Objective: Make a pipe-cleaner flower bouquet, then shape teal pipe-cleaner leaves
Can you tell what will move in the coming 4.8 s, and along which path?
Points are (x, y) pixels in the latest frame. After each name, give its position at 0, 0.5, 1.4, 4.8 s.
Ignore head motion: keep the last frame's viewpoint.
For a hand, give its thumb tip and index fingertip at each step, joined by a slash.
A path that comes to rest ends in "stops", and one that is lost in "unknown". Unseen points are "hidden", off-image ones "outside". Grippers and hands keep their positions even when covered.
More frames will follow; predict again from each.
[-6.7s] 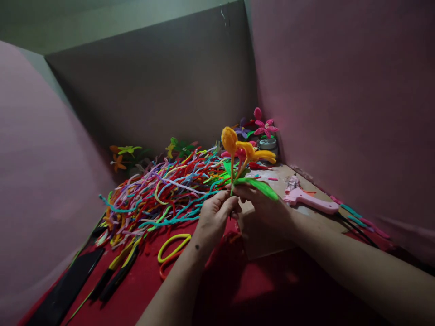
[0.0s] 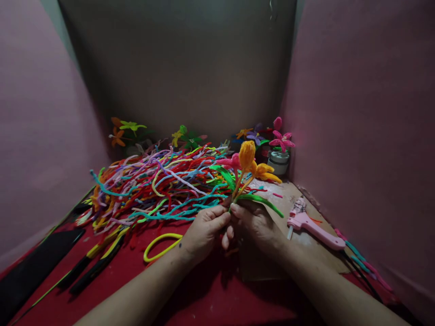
orange and pink pipe-cleaner flower bouquet: (241, 178) (240, 179) (227, 185) (264, 176)
left hand: (232, 213)/(234, 230) (221, 199)/(219, 195) (232, 202)/(227, 219) (225, 262)/(229, 255)
right hand: (234, 206)/(225, 218) (235, 204)/(226, 206) (231, 214)/(227, 221) (255, 196)/(249, 201)

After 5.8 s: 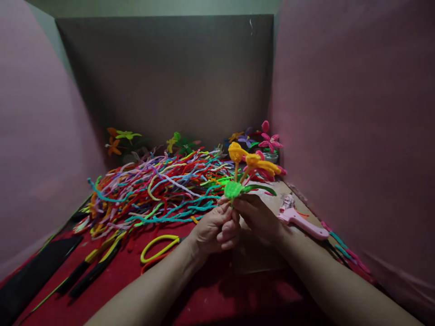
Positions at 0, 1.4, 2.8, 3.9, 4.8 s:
orange and pink pipe-cleaner flower bouquet: (242, 176) (233, 173) (243, 173) (241, 176) (237, 168)

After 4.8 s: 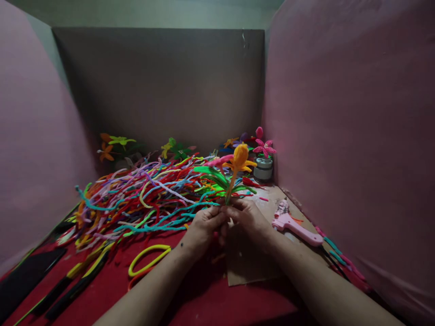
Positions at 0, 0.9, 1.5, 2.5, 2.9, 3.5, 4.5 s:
orange and pink pipe-cleaner flower bouquet: (231, 174) (241, 179) (235, 182) (225, 178) (229, 174) (232, 186) (229, 196)
scissors with yellow and orange handles: (152, 263) (152, 263) (152, 263) (152, 263) (152, 263) (152, 263) (167, 265)
left hand: (229, 213)/(229, 224) (228, 213)/(230, 218) (225, 209)/(222, 219) (221, 209)/(225, 219) (219, 210)/(224, 221) (225, 210)/(229, 218) (164, 265)/(169, 259)
right hand: (223, 208)/(220, 210) (230, 203)/(225, 208) (228, 205)/(220, 204) (226, 205)/(224, 221) (232, 214)/(227, 224) (235, 205)/(232, 218) (238, 215)/(234, 222)

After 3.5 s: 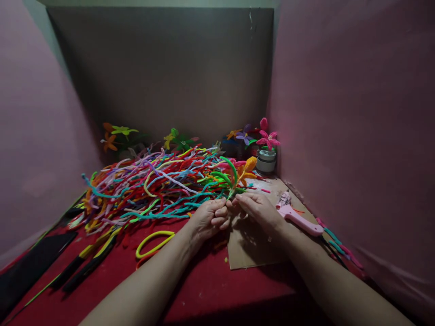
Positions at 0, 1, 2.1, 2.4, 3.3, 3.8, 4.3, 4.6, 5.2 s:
orange and pink pipe-cleaner flower bouquet: (235, 176) (232, 186) stops
scissors with yellow and orange handles: (157, 246) (172, 249) (216, 245) (213, 243) (154, 255) stops
small roll of green floral tape: hidden (250, 220) (250, 218) (250, 218) (244, 214) stops
left hand: (227, 200)/(231, 208) (169, 249)/(173, 243) (233, 242)/(236, 246) (232, 240)/(230, 245) (229, 211)/(227, 218) (238, 205)/(240, 201) (237, 207)/(237, 211) (238, 205)/(238, 202) (236, 209)/(233, 217)
right hand: (238, 195)/(234, 207) (240, 204)/(236, 211) (240, 204)/(239, 212) (242, 206)/(239, 210) (239, 202)/(229, 205) (239, 200)/(229, 201) (238, 200)/(226, 196) (237, 201)/(225, 197) (233, 218)/(231, 192)

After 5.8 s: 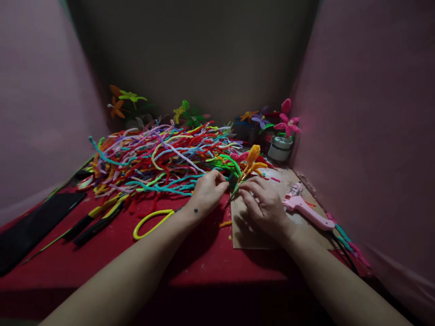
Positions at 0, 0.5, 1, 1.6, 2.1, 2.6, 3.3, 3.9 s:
orange and pink pipe-cleaner flower bouquet: (243, 169) (241, 161) (259, 159) (261, 159) (252, 162) (242, 150) (235, 159) (238, 156)
left hand: (229, 185)/(227, 188) (231, 191)/(229, 195) (247, 198)/(243, 201) (244, 195)/(244, 202) (240, 195)/(242, 203) (219, 164)/(216, 162) (229, 171)/(226, 169) (230, 171)/(230, 170)
right hand: (243, 196)/(238, 192) (245, 195)/(240, 200) (249, 181)/(246, 183) (247, 185)/(251, 194) (242, 187)/(241, 192) (233, 177)/(234, 188) (229, 185)/(232, 196) (235, 181)/(233, 185)

